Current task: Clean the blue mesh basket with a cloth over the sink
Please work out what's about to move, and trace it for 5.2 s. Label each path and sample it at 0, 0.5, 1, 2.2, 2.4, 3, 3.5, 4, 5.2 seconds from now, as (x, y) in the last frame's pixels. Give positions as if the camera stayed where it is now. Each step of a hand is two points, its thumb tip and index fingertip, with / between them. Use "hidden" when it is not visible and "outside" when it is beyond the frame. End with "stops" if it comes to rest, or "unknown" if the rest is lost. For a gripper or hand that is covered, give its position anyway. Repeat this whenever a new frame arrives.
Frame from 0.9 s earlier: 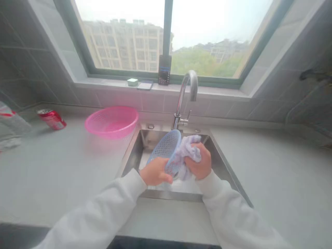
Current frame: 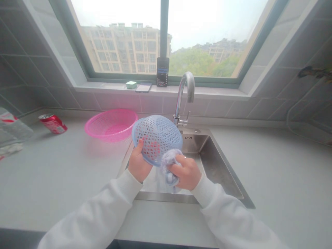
blue mesh basket: (157, 140) (165, 141) (173, 171) (169, 164) (164, 165) (166, 165) (172, 162) (172, 160) (168, 162)
pale lavender cloth: (171, 167) (201, 147) (199, 146) (191, 147) (172, 166) (183, 153) (194, 146) (191, 149) (188, 150)
left hand: (142, 138)/(148, 137) (144, 139)/(150, 135) (168, 173)/(167, 174) (164, 156)/(171, 168) (163, 154)/(168, 167) (167, 157)/(169, 168) (174, 171)/(172, 168) (171, 173)/(171, 169) (174, 159)/(172, 165)
right hand: (171, 170)/(169, 170) (199, 143)/(201, 138) (199, 143)/(200, 140) (191, 149)/(190, 144) (171, 168)/(169, 166) (182, 155)/(180, 150) (192, 148)/(192, 144) (190, 151)/(191, 148) (188, 152)/(187, 149)

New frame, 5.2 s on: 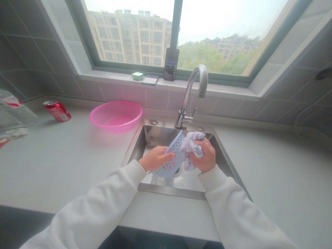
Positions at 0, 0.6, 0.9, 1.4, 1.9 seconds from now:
blue mesh basket: (171, 157) (170, 164) stops
left hand: (177, 155)/(174, 160) (178, 157)/(173, 160) (178, 160)/(173, 162) (175, 168)/(175, 162) (175, 167)/(174, 163)

